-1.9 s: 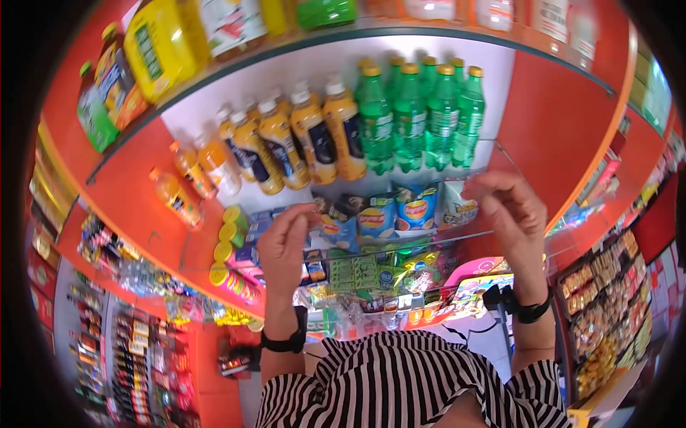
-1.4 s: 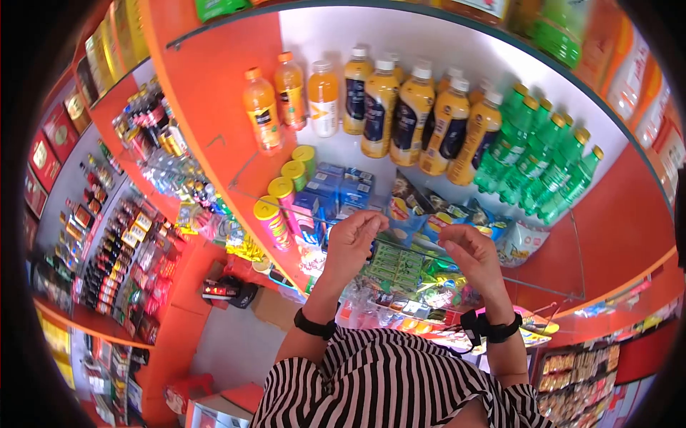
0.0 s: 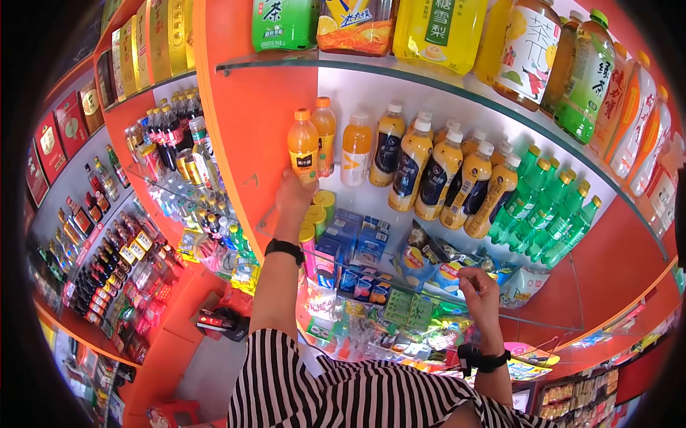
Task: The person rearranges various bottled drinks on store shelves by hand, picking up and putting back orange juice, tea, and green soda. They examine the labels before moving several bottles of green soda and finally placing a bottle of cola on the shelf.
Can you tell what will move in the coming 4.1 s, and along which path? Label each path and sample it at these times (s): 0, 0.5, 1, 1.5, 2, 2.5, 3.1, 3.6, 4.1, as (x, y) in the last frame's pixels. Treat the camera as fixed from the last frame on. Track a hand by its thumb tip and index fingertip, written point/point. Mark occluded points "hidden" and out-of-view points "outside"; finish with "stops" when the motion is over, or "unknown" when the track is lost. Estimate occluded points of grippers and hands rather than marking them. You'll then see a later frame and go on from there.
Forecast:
orange drink bottle with white label and white cap: (356, 151) (356, 151) (357, 155) (356, 176) (352, 177) (359, 161) (366, 167) stops
left hand: (318, 183)/(293, 176) (343, 150)/(335, 132) (372, 123)/(367, 111) (362, 144)/(372, 132) (363, 151)/(369, 134) (369, 165)/(344, 131) (365, 208)/(345, 179) (365, 206)/(337, 181) (367, 204)/(344, 179)
right hand: (461, 281)/(461, 276) (460, 281)/(460, 276) (460, 280)/(461, 273) (457, 282)/(461, 274) (459, 282)/(461, 275) (460, 279)/(459, 274) (463, 274)/(463, 273) (466, 275)/(464, 273) (403, 267)/(402, 260)

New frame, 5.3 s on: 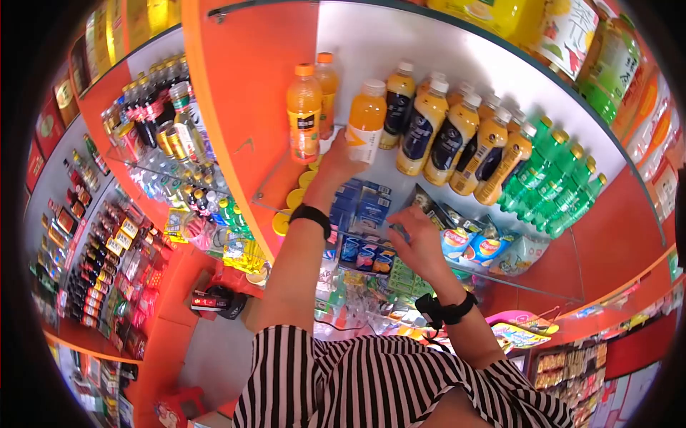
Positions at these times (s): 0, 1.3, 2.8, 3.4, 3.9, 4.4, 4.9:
orange drink bottle with white label and white cap: (366, 123) (366, 126) (361, 126) (358, 127) (352, 126) (358, 128) (370, 130)
left hand: (366, 165)/(352, 129) (379, 96)/(375, 76) (380, 92)/(346, 82) (371, 102)/(364, 84) (375, 92)/(339, 82) (386, 91)/(344, 81) (385, 71)/(354, 58)
right hand: (392, 233)/(394, 223) (395, 233)/(398, 225) (395, 233)/(399, 225) (394, 235)/(398, 228) (393, 232)/(397, 225) (392, 232)/(396, 225) (383, 231)/(407, 193)

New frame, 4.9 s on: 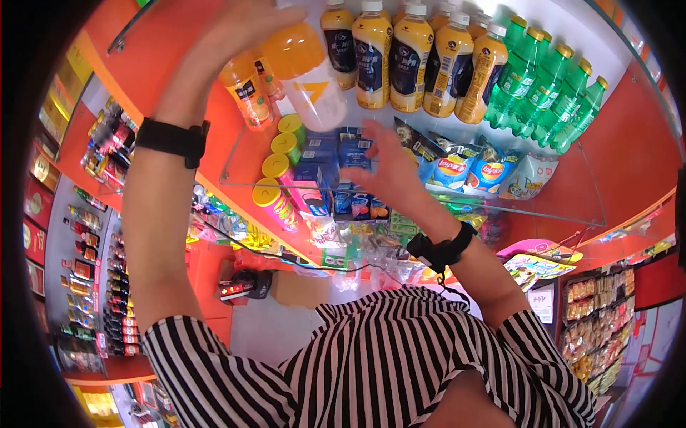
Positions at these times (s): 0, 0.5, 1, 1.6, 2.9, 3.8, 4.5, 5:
orange drink bottle with white label and white cap: (305, 75) (338, 99) (331, 102) (350, 78) (378, 90) (362, 82) (309, 63) (289, 79)
left hand: (295, 12)/(266, 13) (348, 8)/(294, 21) outside/(289, 21) outside (292, 20)/outside (320, 3)/outside (301, 18)/(317, 7) (278, 39)/(291, 28)
right hand: (346, 176)/(363, 128) (382, 136)/(324, 137) (382, 139)/(328, 132) (360, 165)/(409, 96) (408, 140)/(472, 116) (379, 165)/(423, 100) (371, 173)/(384, 129) (365, 179)/(368, 143)

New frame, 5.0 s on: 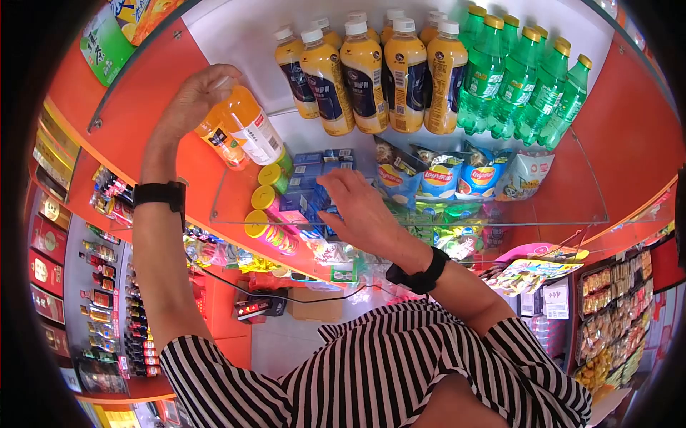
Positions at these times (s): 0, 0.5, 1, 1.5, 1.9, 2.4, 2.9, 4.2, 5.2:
orange drink bottle with white label and white cap: (251, 124) (255, 123) (260, 123) (261, 125) (267, 129) (256, 123) stops
left hand: (230, 91)/(239, 78) (240, 93)/(249, 82) (244, 96)/(250, 84) (250, 101)/(258, 80) (255, 95)/(238, 68) (246, 160)/(221, 143) (271, 184)/(255, 170) (241, 190)/(235, 184) (240, 185)/(237, 182)
right hand: (327, 213)/(325, 179) (325, 215)/(323, 186) (325, 216)/(324, 191) (327, 219)/(326, 197) (328, 215)/(324, 197) (329, 216)/(323, 199) (332, 211)/(325, 199) (277, 217)/(256, 202) (280, 221)/(261, 203)

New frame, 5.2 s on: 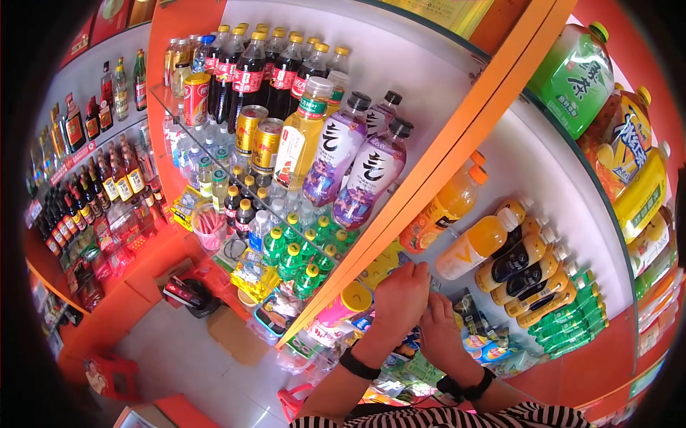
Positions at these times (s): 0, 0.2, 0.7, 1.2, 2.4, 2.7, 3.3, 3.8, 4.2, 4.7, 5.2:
left hand: (426, 278)/(422, 272) (427, 278)/(423, 273) (350, 249)/(354, 240) (348, 228)/(332, 201) (345, 228)/(330, 204) (342, 226)/(330, 203) (336, 223)/(331, 203) (338, 225)/(333, 203) (346, 248)/(346, 231) (471, 310)/(476, 296) (507, 313)/(511, 301)
right hand: (423, 329)/(421, 303) (424, 332)/(421, 304) (426, 328)/(421, 295) (426, 329)/(423, 297) (429, 327)/(424, 298) (431, 328)/(426, 299) (430, 328)/(427, 300) (424, 328)/(426, 303) (425, 326)/(428, 301) (431, 349)/(439, 327) (489, 383)/(496, 366)

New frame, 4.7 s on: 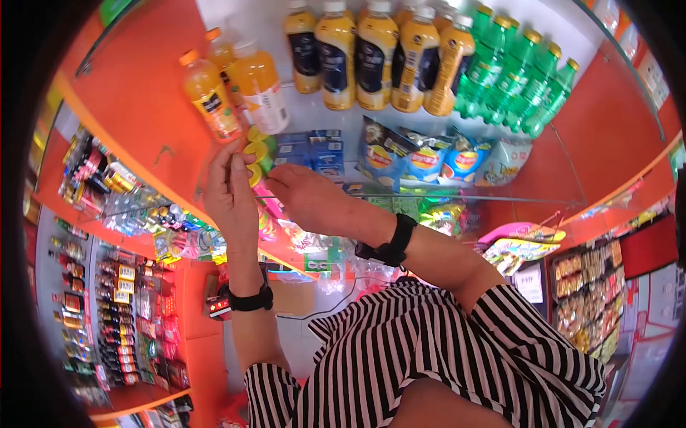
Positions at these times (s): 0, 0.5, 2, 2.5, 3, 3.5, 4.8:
yellow milk tea bottle with navy label: (337, 58) (337, 58) (337, 58) (338, 60) (340, 59) (343, 61) (323, 63)
left hand: (236, 158)/(236, 141) (332, 117)/(332, 101) outside (346, 9)/(334, 2) (348, 14)/outside (354, 23)/outside (384, 161)/(367, 127)
right hand: (289, 210)/(274, 186) (390, 212)/(380, 185) (466, 175)/(463, 157) (467, 172)/(464, 155) (466, 173)/(463, 153) (470, 178)/(460, 156) (454, 186)/(450, 154)

